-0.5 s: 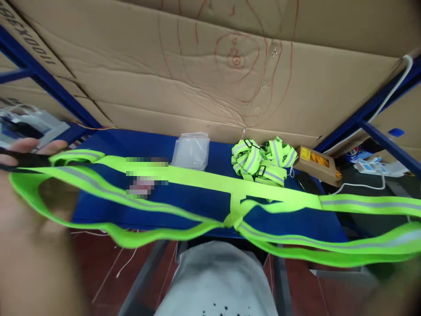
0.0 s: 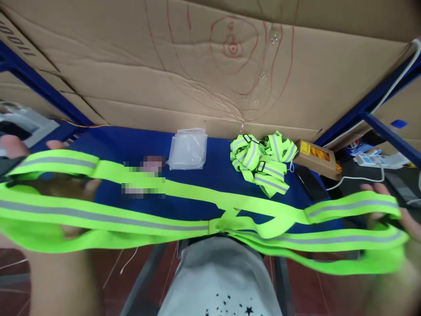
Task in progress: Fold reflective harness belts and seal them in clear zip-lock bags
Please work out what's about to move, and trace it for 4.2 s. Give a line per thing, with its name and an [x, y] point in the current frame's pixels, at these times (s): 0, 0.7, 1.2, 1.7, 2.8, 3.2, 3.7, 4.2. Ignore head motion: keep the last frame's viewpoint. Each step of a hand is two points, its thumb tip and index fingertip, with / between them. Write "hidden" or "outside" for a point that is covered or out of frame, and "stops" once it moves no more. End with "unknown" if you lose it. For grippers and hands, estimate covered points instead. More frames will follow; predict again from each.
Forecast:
neon green reflective harness belt: hidden [232, 206] [222, 194] [230, 184] [229, 190] [230, 194] [239, 181] [230, 194]

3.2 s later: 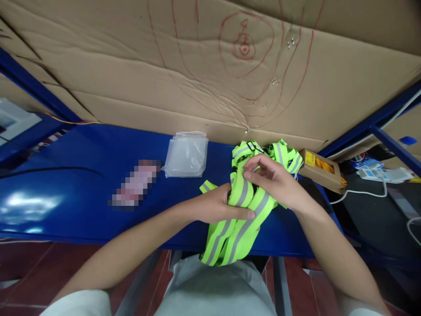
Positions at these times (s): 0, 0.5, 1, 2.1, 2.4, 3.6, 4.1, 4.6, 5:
neon green reflective harness belt: [237, 218] [251, 208] [236, 216] [241, 221] [240, 221] [257, 194] [261, 197] [267, 200] [254, 202]
left hand: [258, 218]/[258, 210] [279, 215]/[290, 214] [261, 216]/[266, 213] [247, 216]/[266, 217] [252, 232]/[260, 245] unknown
right hand: [245, 172]/[243, 169] [245, 172]/[246, 161] [249, 171]/[248, 183] [236, 202]/[232, 186] [238, 200]/[235, 184] [266, 188]/[263, 163] [266, 179]/[263, 157] [275, 172]/[268, 156] [260, 173]/[257, 155]

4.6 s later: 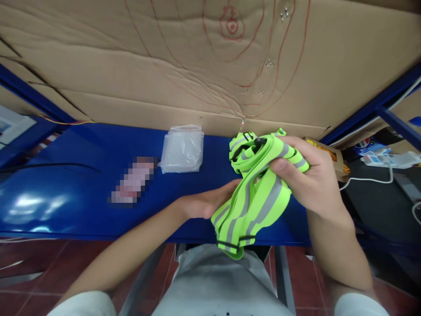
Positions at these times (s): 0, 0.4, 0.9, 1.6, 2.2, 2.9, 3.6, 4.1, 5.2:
neon green reflective harness belt: [258, 191] [246, 195] [227, 208] [216, 208] [229, 207] [231, 199] [226, 198] [233, 191] [242, 178]
right hand: [266, 161]/[259, 145] [251, 163]/[249, 145] [238, 171]/[231, 181] [231, 182]/[222, 182] [228, 188]/[226, 173] [236, 176]/[233, 181] [219, 204]/[219, 179] [227, 192]/[228, 175] [244, 172]/[244, 166]

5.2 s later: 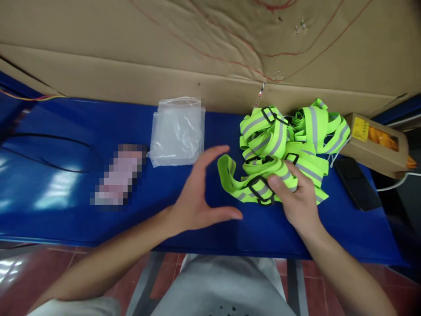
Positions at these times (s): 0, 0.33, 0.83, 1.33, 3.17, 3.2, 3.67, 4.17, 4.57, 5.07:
neon green reflective harness belt: [262, 183] [254, 192] [260, 194] [243, 185] hidden hidden [217, 213] [255, 213] [249, 219] [250, 224]
clear zip-lock bag: hidden hidden hidden hidden [187, 203] [186, 204] [182, 215] [184, 220] [194, 224] [203, 224]
clear zip-lock bag: hidden hidden hidden hidden [190, 183] [189, 185] [87, 213] [194, 160] stops
left hand: [238, 201]/[224, 156] [248, 222]/[240, 206] [236, 191]/[230, 173] [246, 208]/[242, 173] [215, 181]/[187, 154] [214, 182]/[188, 154] unknown
right hand: [266, 175]/[264, 162] [265, 178]/[250, 174] [281, 177]/[249, 170] [250, 184]/[248, 160] unknown

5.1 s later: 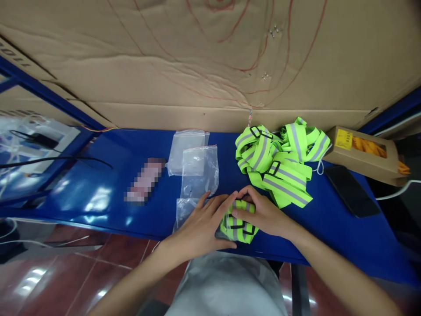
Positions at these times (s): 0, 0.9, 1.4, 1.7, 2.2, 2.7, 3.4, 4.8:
neon green reflective harness belt: [239, 221] [233, 203] [217, 202] [212, 213] [212, 200] [206, 199] [205, 202] [209, 208]
clear zip-lock bag: [201, 219] [207, 207] [213, 204] [215, 212] [216, 196] [211, 196] [210, 198] [212, 206]
left hand: [234, 249]/[238, 194] [239, 219]/[245, 182] [244, 203]/[253, 174] [241, 247]/[250, 178] [223, 177]/[227, 179] [218, 165]/[225, 173] [215, 166]/[222, 174] [218, 172]/[223, 183]
right hand: [232, 213]/[236, 201] [238, 209]/[238, 192] [240, 206]/[229, 212] [234, 230]/[220, 228] [237, 192]/[237, 190] [241, 185]/[242, 190] [238, 188]/[242, 195] [232, 198]/[236, 200]

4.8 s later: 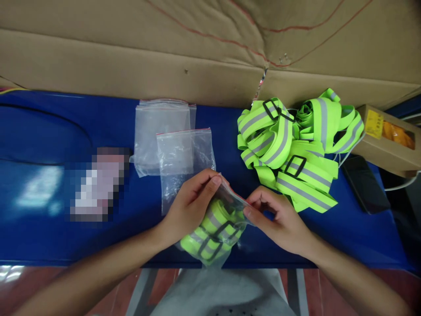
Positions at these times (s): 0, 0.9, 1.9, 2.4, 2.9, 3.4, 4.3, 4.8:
neon green reflective harness belt: [212, 233] [215, 242] [217, 238] [218, 235] [219, 245] [219, 249] [231, 245] [58, 121]
clear zip-lock bag: [214, 225] [220, 235] [219, 231] [220, 229] [220, 237] [220, 241] [236, 234] [36, 94]
left hand: [222, 176]/[228, 191] [232, 199]/[237, 200] [230, 190]/[231, 192] [231, 191]/[230, 193] [234, 203]/[234, 203] [237, 209]/[239, 206] [235, 236]/[245, 168] [58, 96]/[45, 75]
right hand: [243, 212]/[247, 212] [243, 208]/[246, 210] [245, 208]/[245, 203] [245, 204]/[253, 207] [245, 207]/[250, 209] [245, 210]/[245, 212] [267, 202]/[265, 209] [261, 198]/[252, 199]

